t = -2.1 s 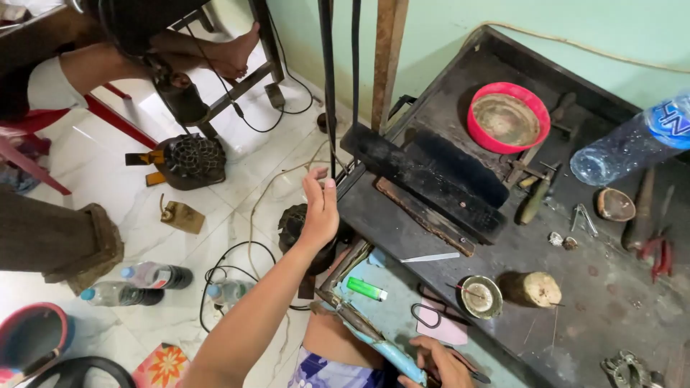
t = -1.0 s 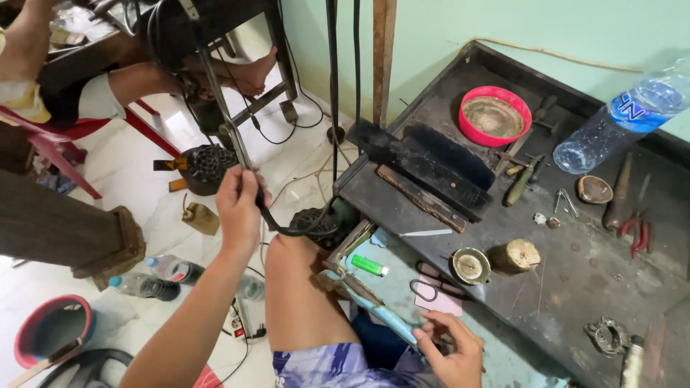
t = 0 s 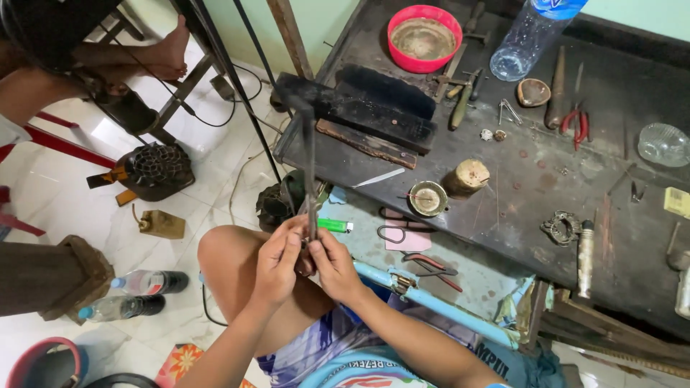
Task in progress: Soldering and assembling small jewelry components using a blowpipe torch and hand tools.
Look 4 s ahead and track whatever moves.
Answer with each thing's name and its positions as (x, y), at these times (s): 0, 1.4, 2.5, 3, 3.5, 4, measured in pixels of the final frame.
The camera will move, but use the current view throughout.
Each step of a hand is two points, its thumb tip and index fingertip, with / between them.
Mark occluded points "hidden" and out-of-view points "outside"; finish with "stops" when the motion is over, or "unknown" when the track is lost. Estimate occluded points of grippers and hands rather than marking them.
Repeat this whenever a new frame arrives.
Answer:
metal blowpipe torch: (310, 194) (403, 239) (375, 211) (378, 212) (364, 210) (375, 193)
green lighter: (334, 225) (405, 183) (349, 233) stops
left hand: (297, 233)/(314, 228) (407, 156)/(410, 181) (171, 198)/(154, 186) unknown
right hand: (312, 245)/(298, 247) (383, 280)/(414, 240) (356, 252)/(385, 209) (359, 255)/(385, 212) (347, 250)/(374, 204) (358, 251)/(385, 196)

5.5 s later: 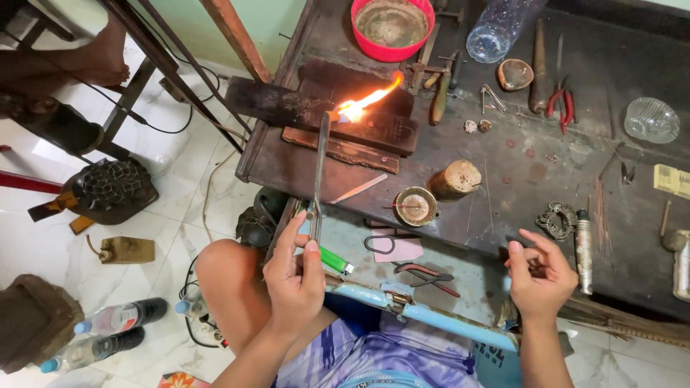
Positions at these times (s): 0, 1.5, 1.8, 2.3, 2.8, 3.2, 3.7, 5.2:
metal blowpipe torch: (316, 205) (335, 210) (336, 217) (331, 212) (359, 208) (331, 201) (348, 209) (334, 211)
left hand: (312, 248)/(305, 218) (328, 254)/(322, 226) (327, 262)/(322, 231) (325, 256)/(318, 227) (345, 259)/(344, 226) (323, 247)/(320, 214) (334, 255)/(335, 223) (322, 260)/(321, 225)

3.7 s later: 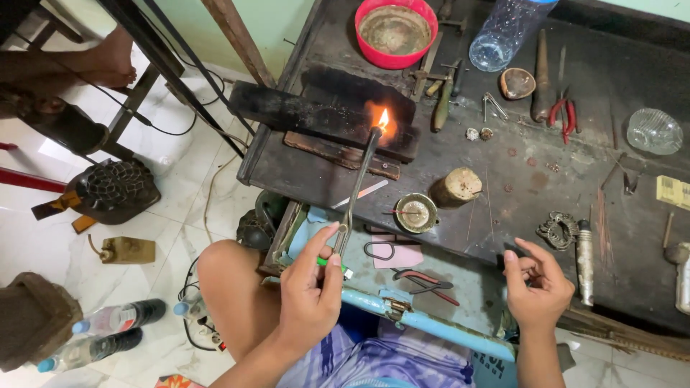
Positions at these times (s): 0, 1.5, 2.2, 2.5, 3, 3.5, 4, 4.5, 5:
metal blowpipe torch: (349, 213) (335, 215) (333, 202) (334, 218) (332, 199) (358, 227) (328, 208) stops
left hand: (334, 259)/(335, 227) (321, 264)/(322, 229) (319, 248)/(320, 213) (320, 266)/(320, 231) (319, 245)/(320, 210) (338, 275)/(340, 242) (316, 258)/(316, 224) stops

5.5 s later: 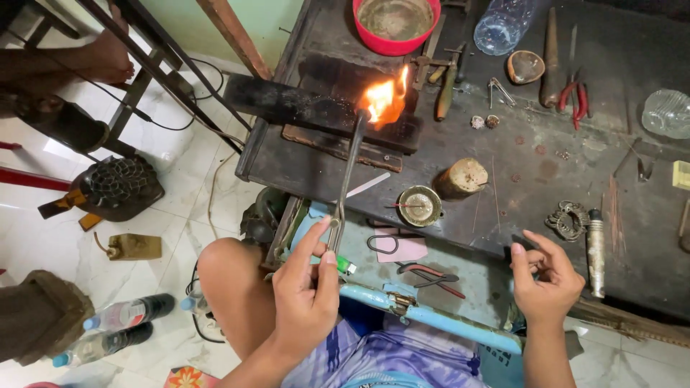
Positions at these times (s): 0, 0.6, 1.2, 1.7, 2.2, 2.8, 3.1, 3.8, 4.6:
metal blowpipe torch: (341, 205) (356, 215) (354, 212) (411, 235) (395, 227) (386, 221) (383, 218) (380, 216) (375, 212)
left hand: (330, 256)/(329, 222) (341, 267)/(342, 234) (336, 261)/(337, 230) (378, 289)/(395, 262) (366, 278)/(384, 251) (362, 270)/(382, 244) (361, 265)/(380, 239) (356, 262)/(377, 235) (352, 259)/(370, 232)

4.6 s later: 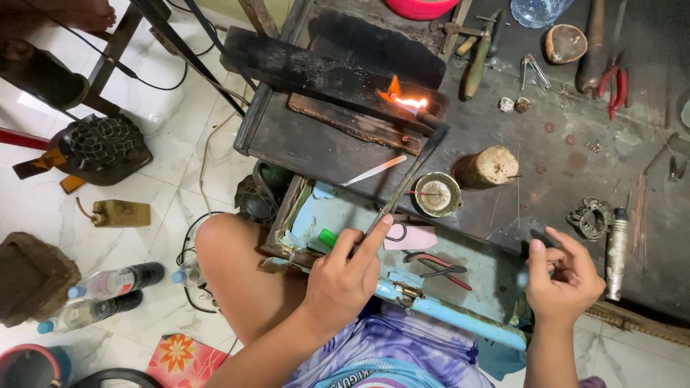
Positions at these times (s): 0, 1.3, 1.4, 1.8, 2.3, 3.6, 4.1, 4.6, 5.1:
metal blowpipe torch: (392, 200) (324, 183) (323, 182) (323, 182) (326, 181) (338, 185) (344, 189) (168, 154) outside
left hand: (362, 249)/(385, 223) (313, 218)/(309, 185) (311, 218)/(308, 186) (313, 218)/(306, 181) (316, 217)/(309, 181) (327, 213)/(322, 178) (333, 215)/(330, 179) (179, 207)/(140, 169) (104, 33)/(104, 10)

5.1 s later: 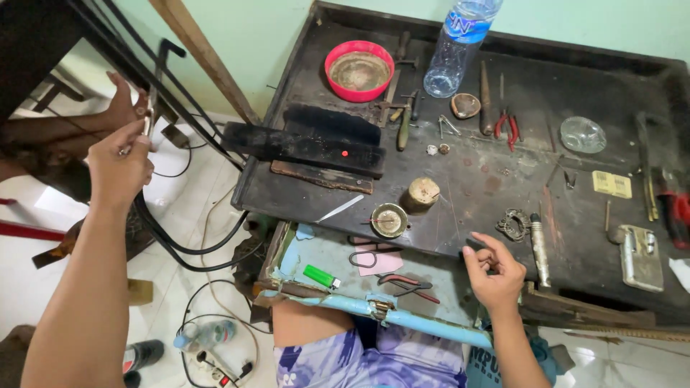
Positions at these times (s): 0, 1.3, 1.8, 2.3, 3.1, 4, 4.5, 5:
steel tweezers: (340, 208) (340, 208) (347, 205) (324, 146) (314, 145) (326, 170) stops
light blue drawer: (379, 278) (382, 304) stops
tiny metal jewelry piece: (345, 153) (345, 153) (345, 153) (345, 153) (344, 154) (350, 180) stops
left hand: (144, 136)/(145, 123) (262, 209)/(261, 202) (323, 220)/(331, 215) (329, 148)/(334, 147) (317, 146)/(321, 145) (329, 169)/(333, 171) stops
right hand: (469, 250)/(475, 237) (397, 384)/(403, 378) (392, 379)/(381, 372) (373, 371)/(382, 375) (368, 370)/(354, 365) (383, 381)/(359, 364) outside/(359, 363) (387, 365)/(373, 333)

